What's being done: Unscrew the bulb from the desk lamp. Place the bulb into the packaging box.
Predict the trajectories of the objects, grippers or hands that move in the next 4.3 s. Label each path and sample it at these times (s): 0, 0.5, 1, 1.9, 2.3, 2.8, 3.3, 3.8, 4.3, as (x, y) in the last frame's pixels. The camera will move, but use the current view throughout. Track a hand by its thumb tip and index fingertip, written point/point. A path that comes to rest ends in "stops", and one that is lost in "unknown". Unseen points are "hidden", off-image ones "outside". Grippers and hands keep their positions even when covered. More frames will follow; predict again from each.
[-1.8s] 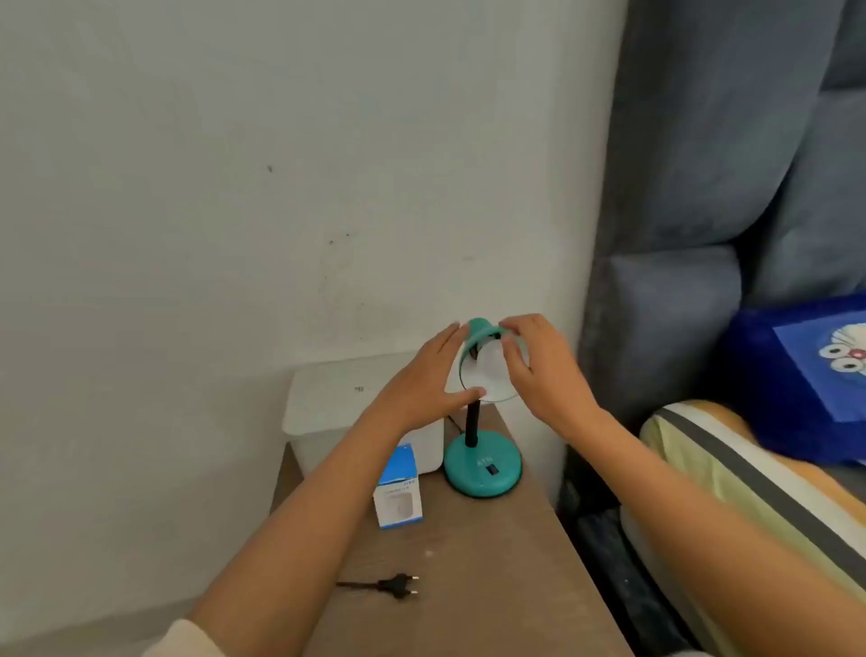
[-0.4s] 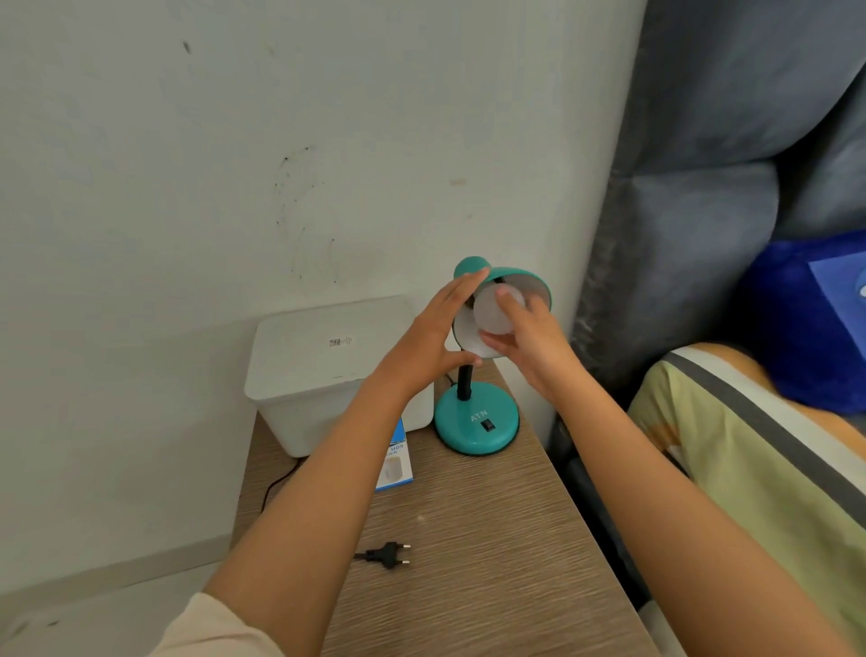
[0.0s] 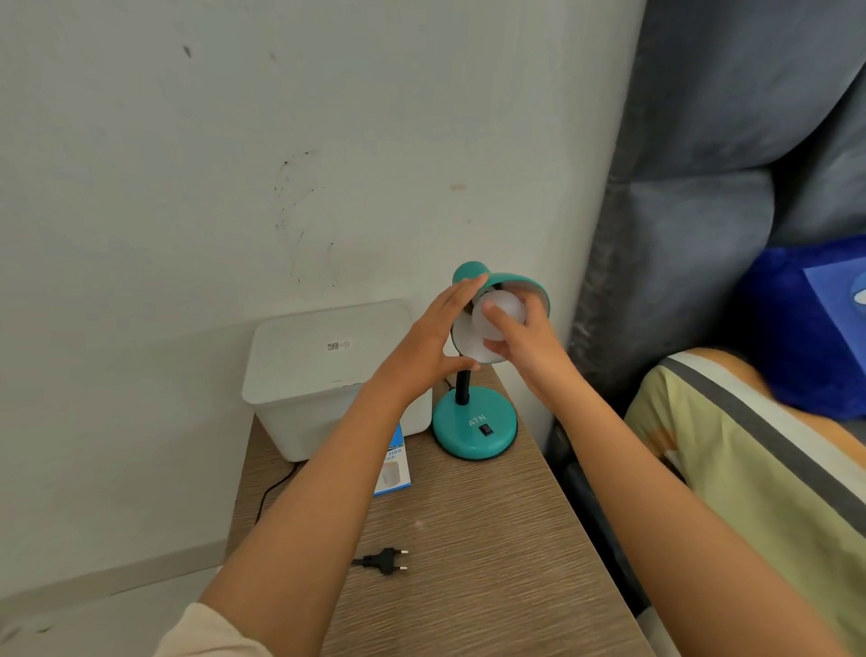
small white light bulb: (498, 314) (495, 313) (496, 315) (517, 396) (454, 477) (428, 470) (416, 489) stops
blue and white packaging box: (394, 463) (394, 463) (394, 463) (394, 463) (376, 450) (374, 447) (380, 447) (368, 453) (366, 482)
left hand: (483, 364)/(484, 274) (482, 364)/(483, 272) (482, 363)/(482, 272) (469, 369)/(441, 287) (403, 447)/(363, 421) (403, 455)/(352, 416) (397, 455)/(356, 415) (387, 462)/(351, 421) (395, 488)/(355, 437)
right hand: (483, 304)/(499, 276) (485, 295)/(499, 272) (487, 292)/(501, 283) (492, 404)/(520, 363) (437, 482)/(461, 451) (415, 480)/(441, 445) (383, 436)/(375, 415) (370, 449)/(356, 421) (351, 436)/(353, 436)

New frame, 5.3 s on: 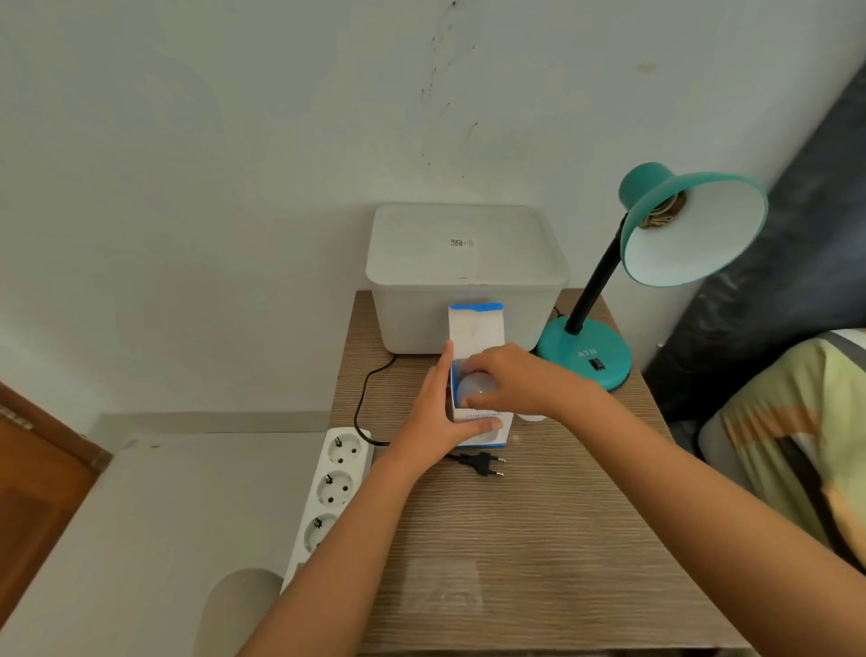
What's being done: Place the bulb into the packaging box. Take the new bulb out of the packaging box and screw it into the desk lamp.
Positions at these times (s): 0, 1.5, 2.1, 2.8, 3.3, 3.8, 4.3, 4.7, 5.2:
large white light bulb: (476, 389) (545, 352) (549, 358) (529, 368) (693, 321) (697, 232) (683, 228) stops
left hand: (500, 422)/(447, 339) (496, 422)/(445, 342) (505, 422)/(464, 346) (496, 413)/(466, 345) (587, 351)/(547, 264) (662, 288)/(717, 158) (649, 289)/(692, 177) stops
right hand: (464, 396)/(449, 378) (522, 341)/(534, 334) (521, 362)/(537, 335) (511, 366)/(523, 345) (681, 288)/(681, 279) (690, 222)/(720, 185) (687, 200)/(698, 209) (670, 213)/(692, 223) (676, 205)/(685, 220)

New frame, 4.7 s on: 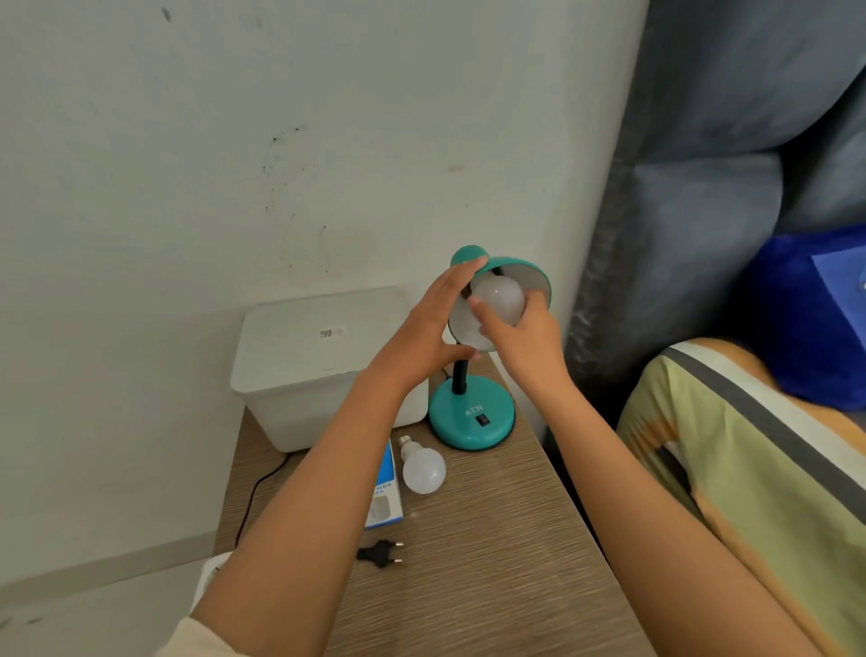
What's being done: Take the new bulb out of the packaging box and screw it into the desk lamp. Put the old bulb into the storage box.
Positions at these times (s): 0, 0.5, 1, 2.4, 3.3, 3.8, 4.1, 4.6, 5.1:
white storage box lid: (325, 337) (325, 337) (325, 337) (325, 337) (325, 337) (325, 337) (327, 333) (330, 329) (328, 312)
left hand: (482, 355)/(481, 261) (481, 355)/(479, 260) (480, 353)/(477, 260) (480, 354)/(478, 260) (475, 355)/(463, 260) (299, 377)/(252, 344) (293, 386)/(245, 348) (281, 372)/(238, 340) (274, 346)/(239, 318)
right hand: (474, 292)/(505, 291) (477, 285)/(498, 291) (483, 285)/(510, 281) (474, 291)/(504, 272) (498, 327)/(520, 294) (388, 386)/(422, 354) (370, 367)/(410, 331) (370, 350)/(416, 308) (359, 324)/(410, 284)

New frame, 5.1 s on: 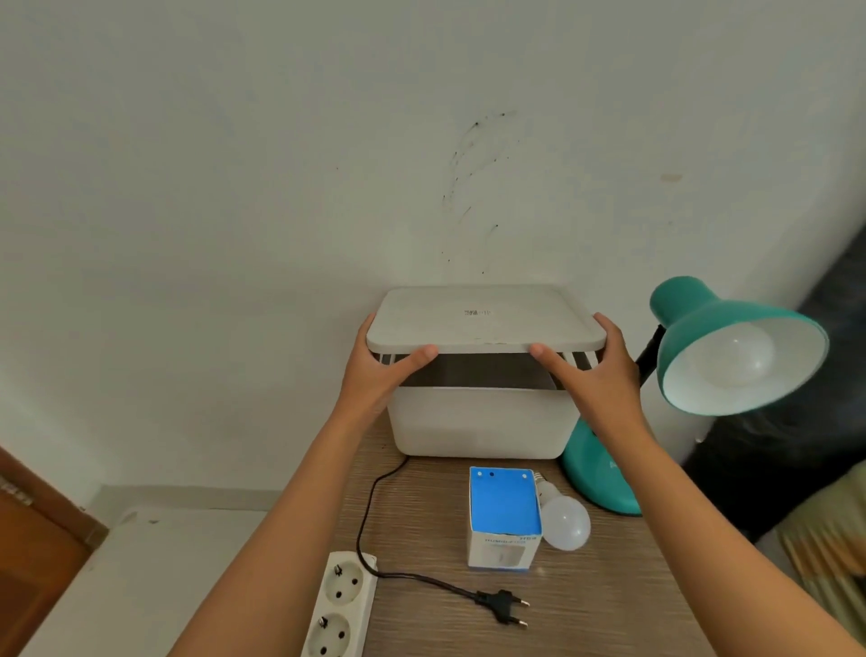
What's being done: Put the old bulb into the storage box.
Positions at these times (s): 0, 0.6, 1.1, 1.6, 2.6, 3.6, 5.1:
small white light bulb: (563, 520) (563, 520) (563, 520) (563, 520) (563, 515) (496, 344) (513, 388)
white storage box lid: (483, 318) (471, 381) outside (542, 650) stops
left hand: (434, 350)/(399, 309) (381, 499)/(335, 391) outside outside (451, 389)/(378, 347) (455, 378)/(386, 339) outside/(435, 622)
right hand: (534, 345)/(592, 308) (570, 512)/(656, 390) outside outside (560, 520)/(574, 484) (484, 355)/(500, 328) outside

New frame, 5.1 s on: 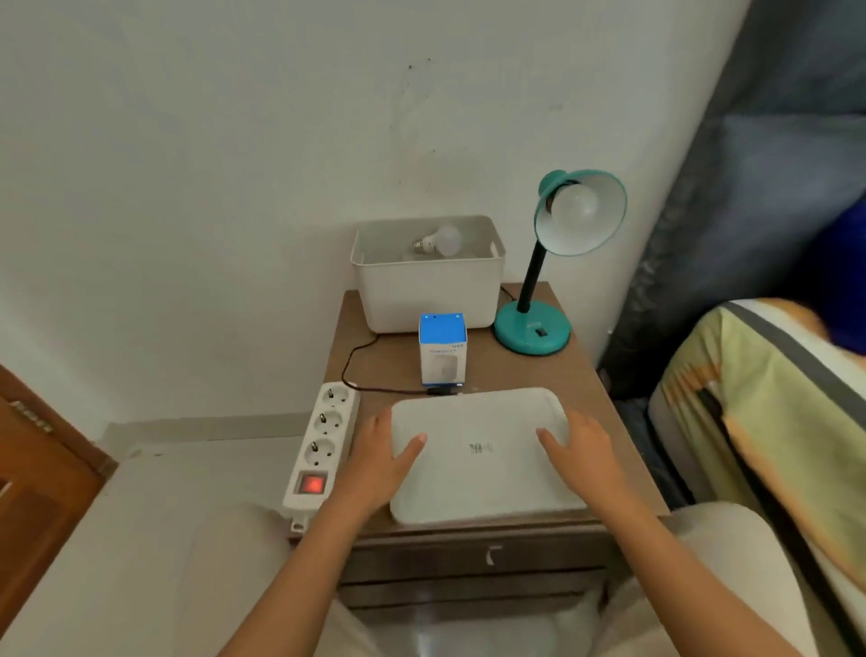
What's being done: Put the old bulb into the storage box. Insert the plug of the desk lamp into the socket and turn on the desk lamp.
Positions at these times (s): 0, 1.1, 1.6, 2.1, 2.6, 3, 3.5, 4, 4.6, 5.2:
white storage box lid: (484, 454) (430, 280) (427, 247) (428, 242) stops
black lamp plug: (444, 390) (444, 390) (444, 390) (444, 390) (444, 390) (439, 393) (432, 396) (376, 374) (337, 392) (336, 399)
left hand: (425, 431)/(399, 406) (376, 291)/(344, 270) (392, 245)/(365, 244) (385, 239)/(362, 236) (365, 233)/(344, 230) (351, 361)/(324, 345) (350, 422)/(314, 396) (349, 422)/(311, 395) (349, 424)/(315, 397) (350, 423)/(325, 399)
right hand: (539, 427)/(564, 412) (475, 289)/(506, 270) (460, 243)/(485, 244) (459, 242)/(488, 237) (461, 236)/(479, 234) (402, 355)/(403, 332) (425, 397)/(422, 386) (373, 360)/(373, 355) (334, 378)/(336, 380) (334, 389)/(333, 388)

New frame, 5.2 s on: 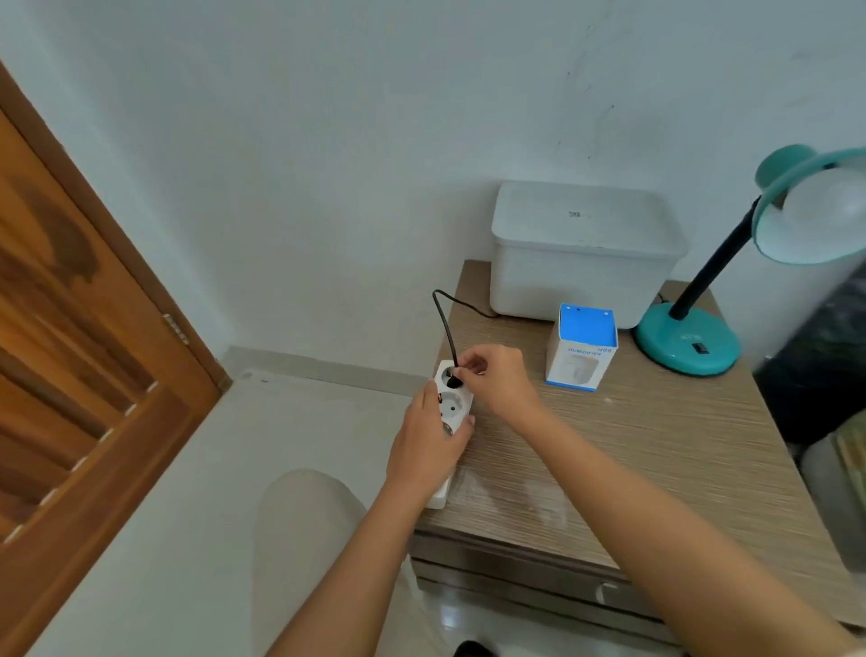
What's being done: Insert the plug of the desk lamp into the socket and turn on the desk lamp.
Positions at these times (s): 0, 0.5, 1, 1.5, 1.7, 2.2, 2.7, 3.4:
left hand: (472, 411)/(446, 379) (660, 350)/(643, 322) (688, 353)/(645, 327) (693, 357)/(637, 329) stops
right hand: (458, 371)/(456, 369) (655, 414)/(649, 414) (719, 335)/(732, 323) (704, 337)/(733, 321) stops

